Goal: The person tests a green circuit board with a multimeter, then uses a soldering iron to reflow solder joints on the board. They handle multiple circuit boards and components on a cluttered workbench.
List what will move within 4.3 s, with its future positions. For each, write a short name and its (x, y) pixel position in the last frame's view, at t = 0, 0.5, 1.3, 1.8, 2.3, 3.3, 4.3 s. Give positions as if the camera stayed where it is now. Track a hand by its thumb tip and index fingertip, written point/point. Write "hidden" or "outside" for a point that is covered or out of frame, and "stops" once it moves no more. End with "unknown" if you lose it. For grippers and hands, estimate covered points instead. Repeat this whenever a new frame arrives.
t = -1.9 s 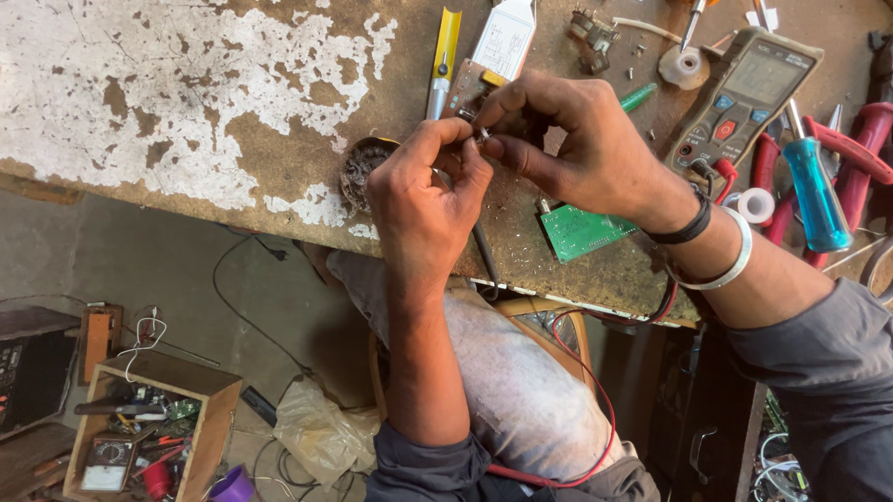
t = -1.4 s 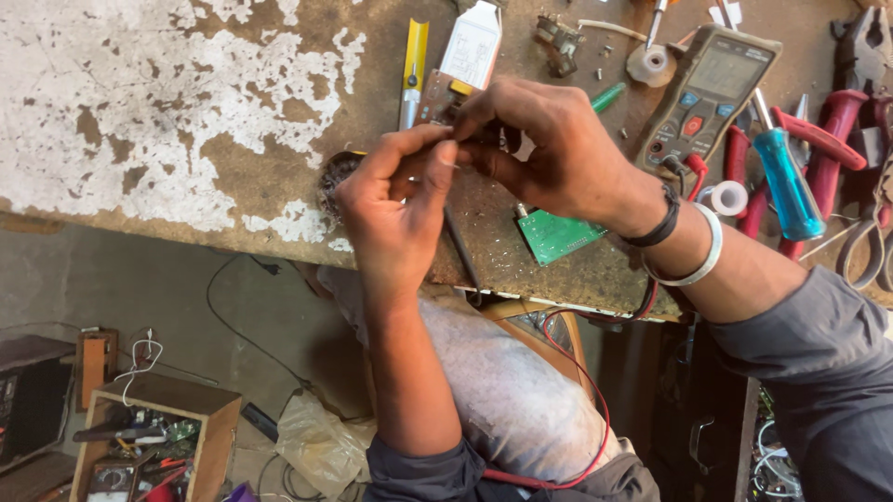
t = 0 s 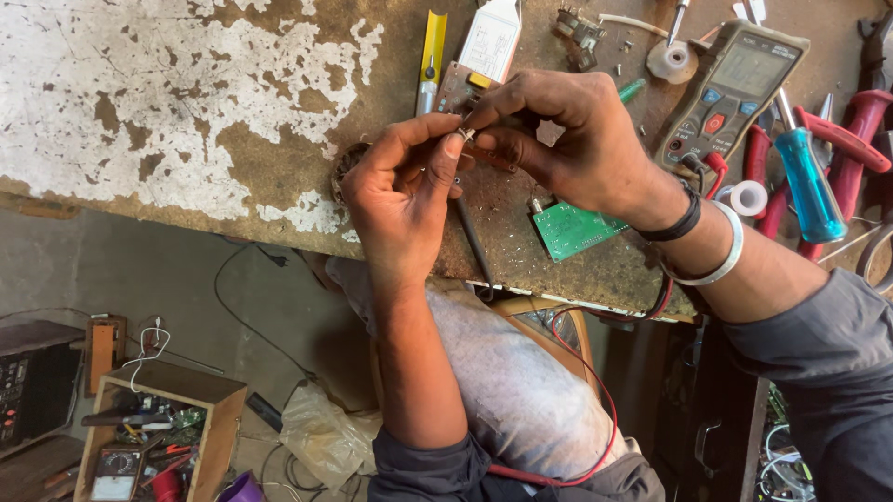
small silver metal component: (465, 135) (471, 131) (481, 131) (486, 137) (489, 145) (481, 137) (464, 137)
left hand: (456, 140)/(450, 120) (470, 147)/(454, 117) (474, 139)/(473, 115) (493, 147)/(481, 118) (497, 154)/(484, 130) (488, 146)/(466, 128) (464, 138)/(453, 145)
right hand: (480, 144)/(481, 122) (485, 141)/(486, 119) (488, 137)/(492, 125) (508, 147)/(501, 126) (511, 153)/(505, 133) (509, 154)/(503, 126) (494, 162)/(478, 127)

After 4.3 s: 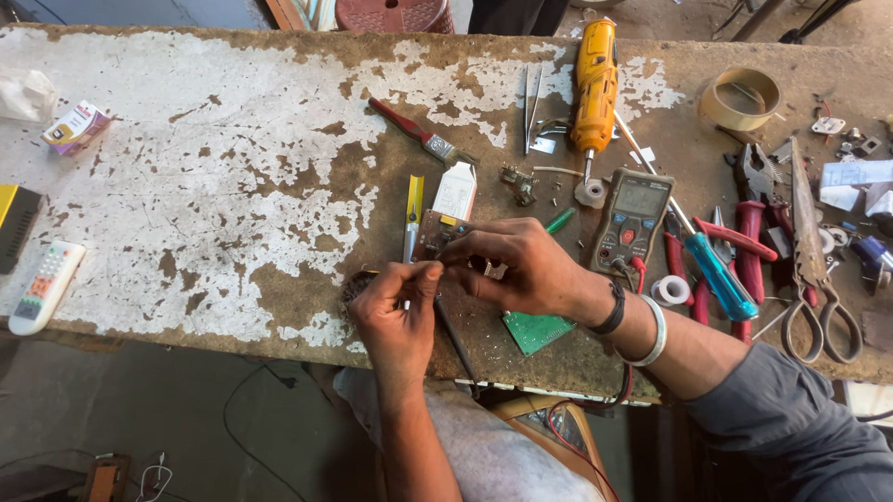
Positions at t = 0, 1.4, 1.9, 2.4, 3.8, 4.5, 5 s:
right hand: (462, 279)/(447, 256) (450, 281)/(456, 262) (459, 273)/(458, 256) (452, 270)/(459, 252) (446, 278)/(453, 258) (449, 284)/(457, 260) (469, 293)/(476, 269)

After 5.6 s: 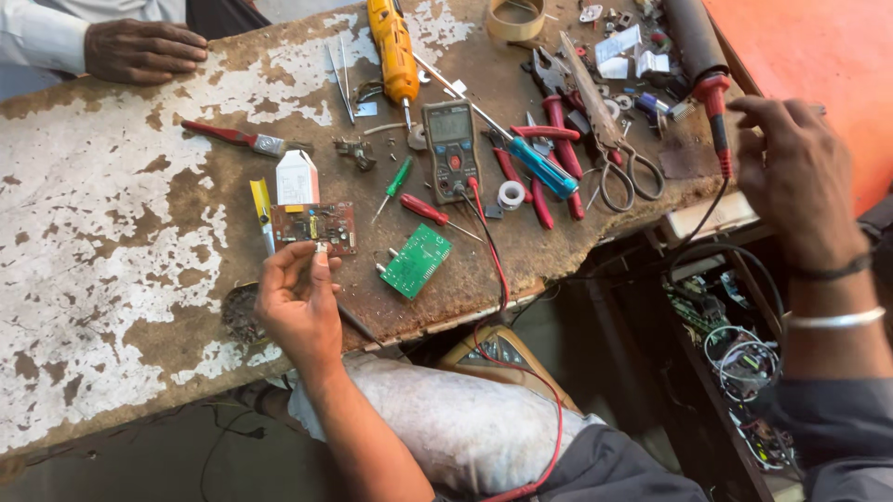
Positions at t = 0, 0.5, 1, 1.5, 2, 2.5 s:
small silver metal component: (322, 247) (323, 252) hidden hidden hidden (362, 285)
red and black soldering iron: (712, 89) (720, 119) (490, 204) (148, 330) (325, 230) (441, 324)
left hand: (322, 254)/(312, 247) (324, 258)/(317, 252) (334, 261)/(327, 256) (358, 270)/(349, 266) (353, 272)/(346, 267) (361, 288)/(353, 281)

